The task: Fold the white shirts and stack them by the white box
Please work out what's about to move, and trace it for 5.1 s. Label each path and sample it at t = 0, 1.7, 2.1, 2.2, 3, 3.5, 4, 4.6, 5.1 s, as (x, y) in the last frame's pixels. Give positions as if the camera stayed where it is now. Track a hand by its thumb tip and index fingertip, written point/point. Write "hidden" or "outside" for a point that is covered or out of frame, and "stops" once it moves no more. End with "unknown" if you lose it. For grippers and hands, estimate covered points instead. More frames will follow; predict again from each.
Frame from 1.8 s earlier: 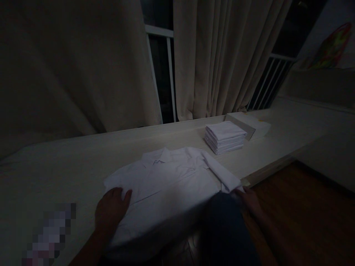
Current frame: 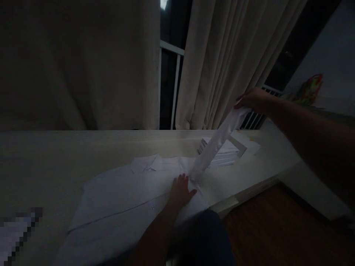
white collared long-sleeved shirt: (141, 211) (142, 209) (154, 203) (153, 200) (156, 195) (150, 205) (149, 208) (152, 202) (148, 205)
left hand: (196, 190)/(189, 177) (110, 188)/(102, 183) (177, 165)/(171, 165) (189, 162)/(181, 163) (186, 156)/(182, 156) (154, 199)/(153, 184) (109, 209)/(88, 200) (108, 192)/(99, 186) (90, 203)/(92, 195)

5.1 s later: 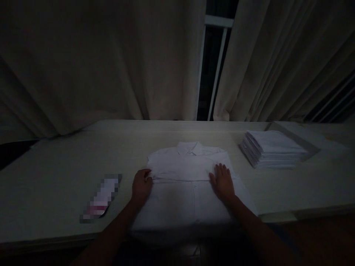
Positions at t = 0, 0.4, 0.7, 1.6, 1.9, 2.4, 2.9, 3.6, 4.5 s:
white collared long-sleeved shirt: (190, 190) (191, 190) (190, 190) (192, 189) (191, 188) (190, 187) (189, 187) (189, 184) (189, 174)
left hand: (148, 176)/(149, 170) (150, 176)/(148, 182) unknown
right hand: (210, 175)/(215, 166) (211, 173)/(215, 166) (212, 172)/(215, 166) (184, 175)/(187, 165) (221, 169)/(226, 162) (215, 162)/(219, 154) (214, 154)/(216, 147) (213, 151)/(217, 145) (207, 143)/(211, 137)

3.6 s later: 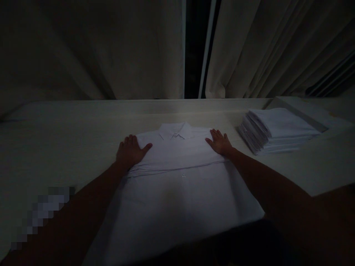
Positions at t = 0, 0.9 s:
white collared long-sleeved shirt: (179, 183) (177, 172)
left hand: (150, 145)/(134, 136) (150, 132)/(142, 124)
right hand: (207, 140)/(211, 131) (199, 130)/(204, 122)

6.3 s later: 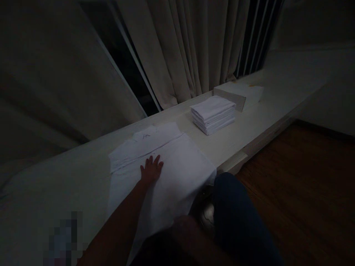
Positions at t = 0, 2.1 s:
white collared long-sleeved shirt: (160, 172) (158, 180)
right hand: (175, 222)/(178, 222) (180, 225)/(180, 231)

